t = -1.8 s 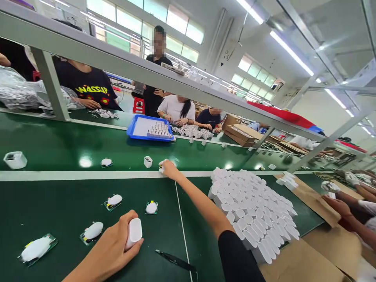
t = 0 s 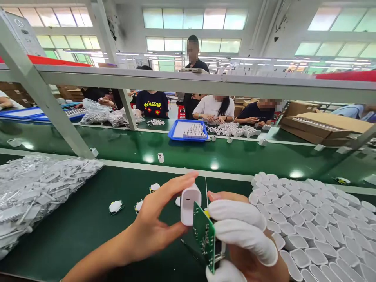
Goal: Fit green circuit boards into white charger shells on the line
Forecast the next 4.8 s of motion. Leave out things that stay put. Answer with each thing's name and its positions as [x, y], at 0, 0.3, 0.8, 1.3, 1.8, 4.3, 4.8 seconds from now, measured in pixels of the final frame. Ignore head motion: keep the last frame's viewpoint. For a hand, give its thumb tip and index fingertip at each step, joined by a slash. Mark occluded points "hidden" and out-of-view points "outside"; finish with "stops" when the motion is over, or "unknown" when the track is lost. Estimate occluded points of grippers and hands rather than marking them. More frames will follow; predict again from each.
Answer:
white charger shell: [190, 204] [187, 204] [187, 206] [187, 203] [187, 193] [166, 176] [167, 170]
green circuit board with white pad: [206, 235] [193, 235] [188, 229] [183, 224] [217, 192] [207, 169] [203, 165]
left hand: [191, 217]/[195, 180] [187, 215]/[192, 179] [189, 216]/[193, 179] [189, 215]/[192, 178] [196, 202]/[195, 171] [182, 179]/[168, 167] [180, 178]/[164, 164]
right hand: [213, 272]/[213, 232] [195, 253]/[195, 225] [194, 237]/[192, 219] [187, 236]/[191, 213] [196, 202]/[195, 177] unknown

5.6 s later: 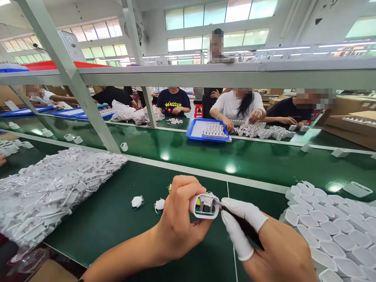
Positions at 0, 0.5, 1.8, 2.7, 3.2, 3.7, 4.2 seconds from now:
white charger shell: [205, 206] [209, 209] [213, 188] [224, 191] [229, 192] [229, 197] [218, 206]
green circuit board with white pad: [205, 207] [210, 210] [213, 189] [225, 191] [231, 191] [232, 197] [221, 207]
left hand: [209, 198]/[206, 191] [211, 203]/[217, 197] [212, 195]/[204, 184] [210, 208]/[209, 193] [214, 208]/[204, 191] [214, 207]/[212, 186] [214, 220]/[210, 186]
right hand: [234, 212]/[226, 203] [235, 209]/[223, 201] [222, 199]/[216, 187] [219, 205]/[209, 189] unknown

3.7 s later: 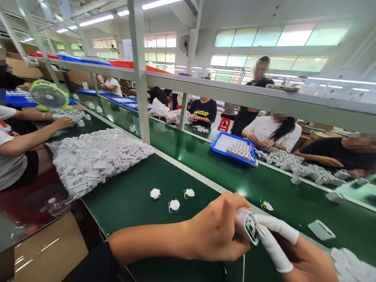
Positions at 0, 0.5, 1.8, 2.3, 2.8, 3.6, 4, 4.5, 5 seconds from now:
white charger shell: [247, 226] [232, 230] [217, 184] [205, 172] [194, 162] stops
white charger shell: hidden hidden hidden outside [283, 255] [204, 244] [203, 235] [203, 238] [200, 230]
green circuit board with white pad: [251, 227] [235, 233] [219, 183] [205, 171] [195, 160] stops
green circuit board with white pad: [267, 206] [267, 206] [267, 206] [267, 206] [267, 206] [211, 177] [209, 191] stops
left hand: [244, 232]/[252, 210] [243, 247]/[251, 209] [244, 204]/[234, 185] unknown
right hand: [254, 227]/[246, 221] [274, 225]/[265, 243] [271, 261]/[270, 268] outside [277, 252]/[279, 266] [211, 177]/[213, 174] [208, 188]/[211, 187] [207, 196]/[208, 190] [206, 195]/[210, 191]

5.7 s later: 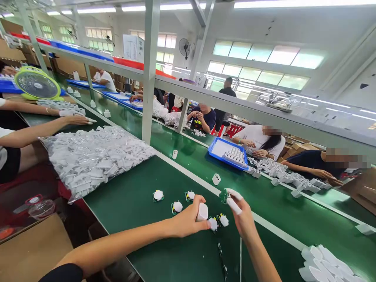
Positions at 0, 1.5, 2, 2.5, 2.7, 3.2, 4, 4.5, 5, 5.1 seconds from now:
white charger shell: [202, 212] [274, 230] [276, 218] [282, 222] [281, 222] [277, 218] [261, 219] [259, 218] [257, 218] [258, 221]
green circuit board with white pad: [224, 196] [292, 222] [298, 243] [291, 235] [291, 233] [275, 220] [258, 220] [257, 219] [256, 220] [257, 223]
left hand: [209, 222]/[207, 204] [276, 256]/[278, 226] [258, 237]/[273, 206] [262, 241]/[279, 212] [261, 239]/[279, 212] [259, 228]/[275, 207] [252, 220]/[243, 206] [250, 218]/[244, 206] [245, 219]/[245, 208] [246, 223]/[244, 211]
right hand: [224, 192]/[221, 188] [299, 236]/[306, 216] [290, 263]/[296, 245] [268, 253]/[284, 241] [266, 250]/[281, 238] [259, 233]/[266, 196] [241, 224]/[258, 212] [240, 226]/[254, 214] [248, 226]/[245, 213] [246, 226]/[246, 213]

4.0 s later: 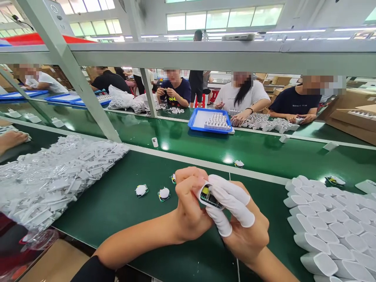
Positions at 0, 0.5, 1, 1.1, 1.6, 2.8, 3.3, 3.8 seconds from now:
white charger shell: [211, 197] [209, 196] [208, 198] [208, 202] [203, 194] [221, 158] [202, 154] [176, 150]
green circuit board with white pad: [211, 197] [210, 197] [210, 199] [210, 203] [203, 195] [221, 157] [202, 153] [176, 148]
left hand: [217, 193]/[203, 182] [214, 192]/[203, 182] [215, 192]/[206, 183] [216, 196]/[205, 187] [222, 189]/[202, 178] [225, 159]/[221, 155] unknown
right hand: [207, 201]/[211, 187] [208, 203]/[212, 189] [214, 201]/[206, 189] [212, 201]/[207, 189] [227, 197]/[218, 182] unknown

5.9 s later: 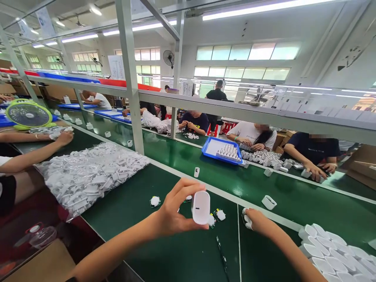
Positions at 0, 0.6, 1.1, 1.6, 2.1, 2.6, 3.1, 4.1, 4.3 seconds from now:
white charger shell: [201, 208] [237, 215] [237, 210] [236, 213] [236, 213] [235, 207] [225, 204] stops
green circuit board with white pad: [247, 219] [237, 240] [237, 235] [229, 232] [227, 228] [229, 214] [219, 210] stops
left hand: [210, 233]/[206, 185] [238, 226]/[246, 198] [237, 217]/[248, 195] [239, 223]/[248, 196] [238, 221]/[248, 196] [237, 210]/[243, 193] [234, 208]/[222, 192] [225, 202]/[219, 195] [225, 202]/[219, 193]
right hand: [236, 216]/[241, 217] [256, 255]/[261, 233] [247, 241]/[256, 220] [236, 238]/[246, 215] [238, 231]/[245, 212] [233, 213]/[233, 185] [223, 217]/[233, 193] [225, 211]/[225, 199] [224, 210]/[229, 196]

